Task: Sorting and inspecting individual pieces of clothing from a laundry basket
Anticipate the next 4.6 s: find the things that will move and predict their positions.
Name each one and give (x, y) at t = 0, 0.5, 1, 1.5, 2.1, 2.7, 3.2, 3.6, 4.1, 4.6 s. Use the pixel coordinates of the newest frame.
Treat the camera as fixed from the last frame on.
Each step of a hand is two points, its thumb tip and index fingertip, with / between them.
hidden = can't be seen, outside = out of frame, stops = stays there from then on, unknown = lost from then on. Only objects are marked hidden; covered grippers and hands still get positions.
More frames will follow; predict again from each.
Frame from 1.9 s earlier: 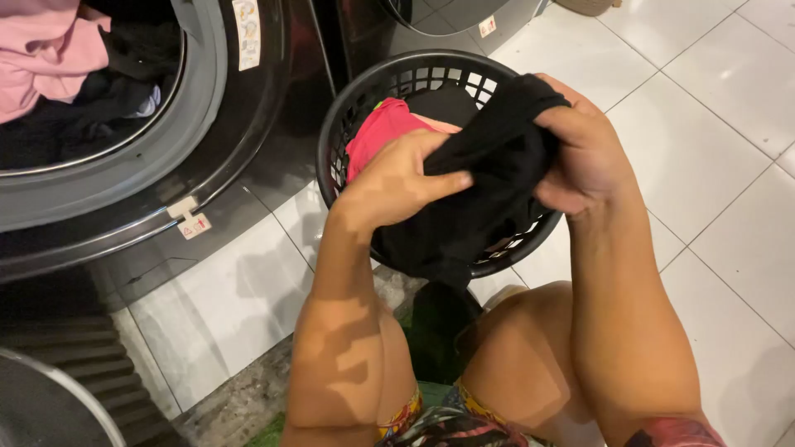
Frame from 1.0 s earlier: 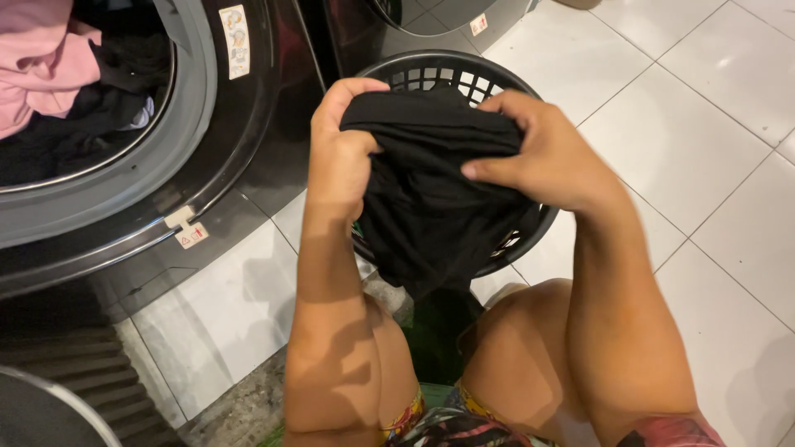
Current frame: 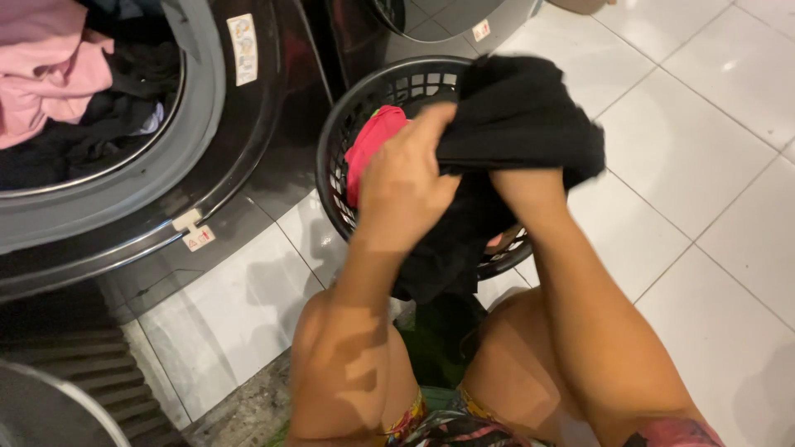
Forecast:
black T-shirt with blue logo: (497, 155) (492, 143) (503, 147) (471, 201) (444, 181) (438, 200) (425, 157) (491, 171) (421, 145) (427, 166)
left hand: (449, 175)/(458, 112) (485, 180)/(475, 117) (528, 240)/(506, 225) (451, 151)/(446, 146) (386, 117)/(381, 108) (472, 153)/(463, 128) (314, 100)/(340, 81) (491, 144)/(494, 130) (368, 96)/(400, 78) (349, 96)/(369, 85)
right hand: (443, 165)/(457, 185) (449, 165)/(450, 182) (477, 184)/(467, 195) (434, 164)/(416, 175) (469, 160)/(455, 150) (466, 137)/(470, 86) (519, 99)/(512, 72) (532, 76)/(521, 56) (503, 109)/(504, 151) (467, 161)/(462, 133)

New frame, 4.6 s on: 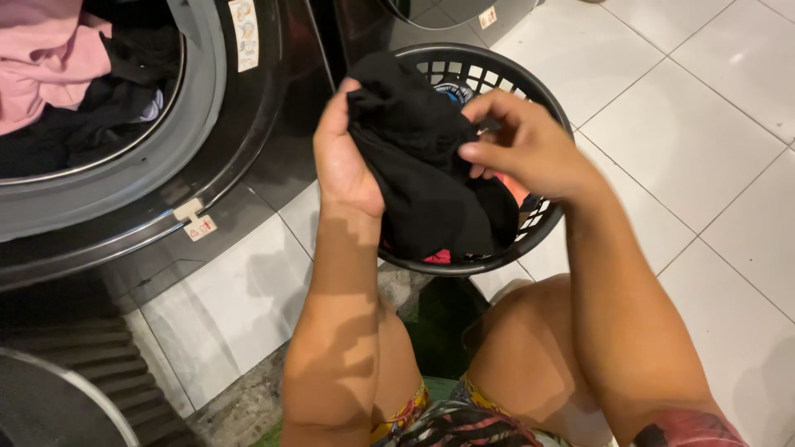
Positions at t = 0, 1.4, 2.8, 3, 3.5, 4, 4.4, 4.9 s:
black T-shirt with blue logo: (429, 161) (418, 141) (469, 145) (463, 153) (431, 172) (443, 147) (414, 161) (444, 141)
left hand: (349, 89)/(369, 79) (381, 91)/(391, 85) (438, 133)/(446, 123) (406, 122)/(431, 111) (432, 129)/(440, 138) (396, 115)/(390, 99) (351, 94)/(347, 79) (377, 114)/(384, 101)
right hand: (468, 156)/(464, 128) (469, 128)/(470, 135) (560, 78)/(562, 71) (519, 110)/(547, 50) (448, 126)/(441, 151) (496, 125)/(472, 118) (642, 57)/(667, 52) (565, 72)/(585, 36)

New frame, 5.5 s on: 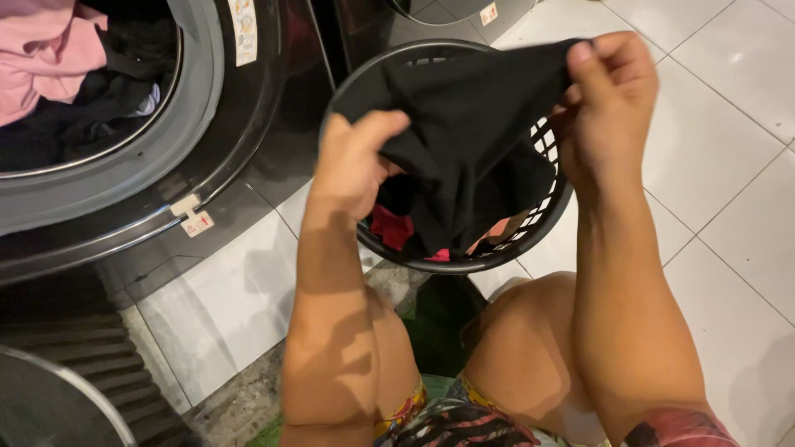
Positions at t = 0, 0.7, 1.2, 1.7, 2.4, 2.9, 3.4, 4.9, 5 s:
black T-shirt with blue logo: (460, 130) (431, 108) (431, 111) (453, 136) (432, 122) (419, 88) (446, 107) (467, 160) (470, 161)
left hand: (394, 121)/(405, 101) (352, 74)/(361, 47) (447, 117)/(463, 140) (369, 93)/(377, 74) (446, 108)/(444, 119) (315, 82)/(320, 64) (495, 177)/(440, 215) (488, 143)/(495, 132) (491, 145)/(500, 124)
right hand: (579, 50)/(593, 63) (433, 177)/(444, 145) (494, 113)/(490, 73) (550, 76)/(567, 40) (485, 139)/(487, 97) (519, 76)/outside (550, 100)/(539, 40) (570, 63)/(561, 73) (576, 67)/(564, 76)

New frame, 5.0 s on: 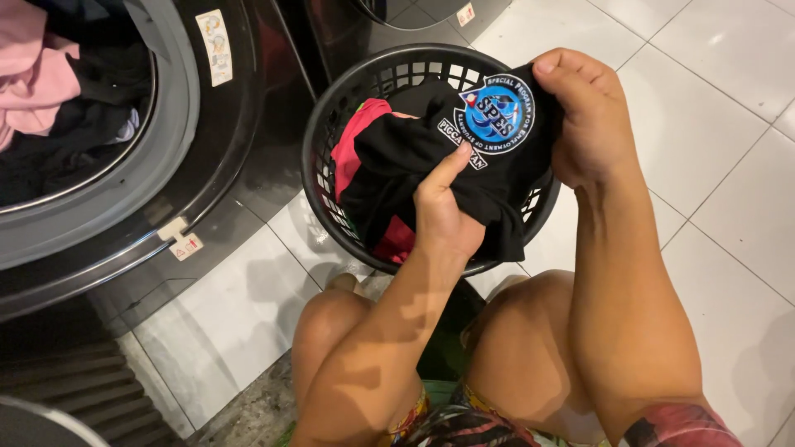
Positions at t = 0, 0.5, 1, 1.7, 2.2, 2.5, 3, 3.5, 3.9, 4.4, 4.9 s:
black T-shirt with blue logo: (447, 168) (442, 174) (439, 181) (441, 181) (444, 179) (444, 176) (432, 166) (419, 151) (432, 169) (451, 147) (451, 160)
left hand: (467, 150)/(475, 128) (436, 155)/(461, 138) (447, 191)/(466, 167) (449, 190)/(468, 166) (461, 188)/(480, 174) (473, 179)/(482, 171) (429, 129)/(433, 121) (419, 140)/(414, 102) (461, 168)/(472, 154) (452, 144)/(447, 154) (291, 139)/(261, 114)
right hand: (543, 69)/(531, 79) (516, 84)/(506, 91) (506, 91)/(501, 97) (501, 106)/(508, 104) (520, 86)/(520, 101) (516, 91)/(520, 93) (447, 149)/(457, 115) (458, 158)/(466, 53) (469, 166)/(447, 101) (511, 85)/(509, 90) (611, 45)/(584, 45)

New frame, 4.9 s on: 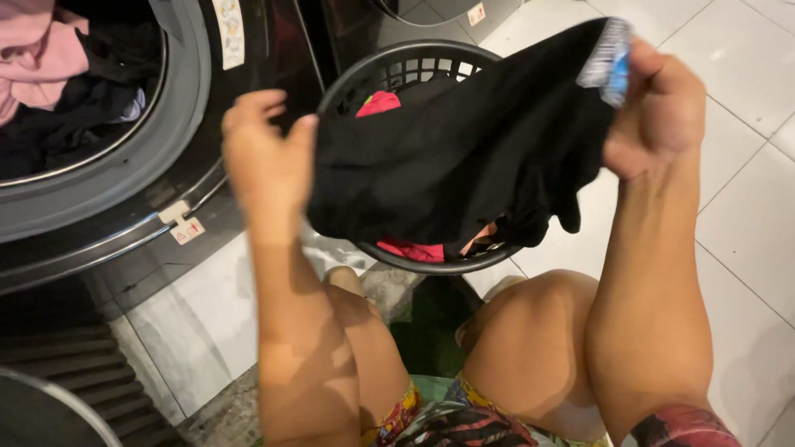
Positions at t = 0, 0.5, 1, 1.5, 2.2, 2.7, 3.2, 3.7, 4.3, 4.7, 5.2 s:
black T-shirt with blue logo: (466, 155) (457, 183) (456, 180) (456, 179) (462, 192) (412, 161) (405, 168) (507, 146) (390, 147) (479, 152) (438, 86)
left hand: (306, 126)/(278, 99) (458, 130)/(454, 128) (452, 121)/(448, 108) (451, 114)/(451, 108) (480, 133)/(479, 102) (320, 85)/(293, 74) (298, 86)/(281, 65) (442, 151)/(442, 150) (337, 88)/(339, 72) (420, 171)/(314, 68) (400, 120)/(347, 66)
right hand: (635, 47)/(609, 45) (497, 140)/(499, 77) (495, 119)/(505, 67) (498, 107)/(512, 80) (502, 107)/(494, 100) (497, 135)/(487, 141) (447, 171)/(441, 178) (618, 85)/(571, 58) (466, 174)/(463, 159) (609, 28)/(567, 49) (526, 66)/(513, 49)

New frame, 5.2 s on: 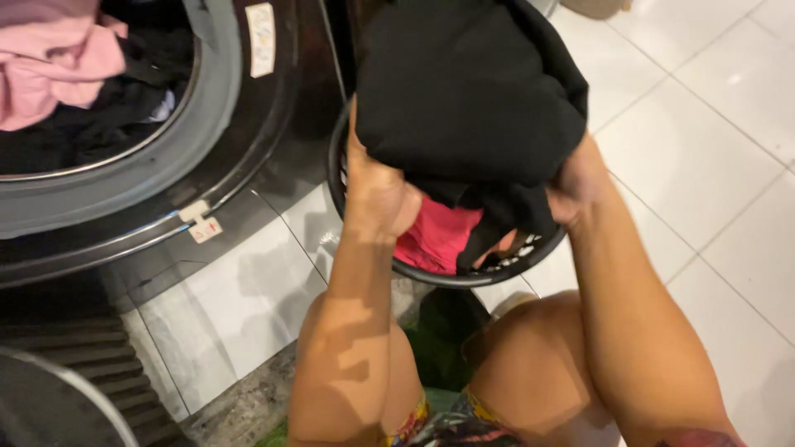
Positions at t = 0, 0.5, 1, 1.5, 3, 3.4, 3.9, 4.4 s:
black T-shirt with blue logo: (470, 106) outside hidden hidden hidden hidden hidden hidden
bright pink-red garment: (435, 233) (435, 233) (435, 233) (435, 233) (478, 183) (473, 188) (491, 175) (484, 211)
left hand: (431, 136)/(384, 81) (150, 148)/(75, 114) (225, 135)/(154, 114) (503, 128)/(508, 111) (474, 155)/(475, 106) (407, 109)/(432, 94) (388, 106)/(404, 98) (431, 127)/(437, 106)
right hand: (556, 92)/(544, 74) (331, 126)/(392, 74) (197, 134)/(194, 96) (513, 130)/(521, 119) (494, 152)/(496, 124) (542, 116)/(559, 116) (613, 82)/(608, 95) (503, 206)/(511, 134)

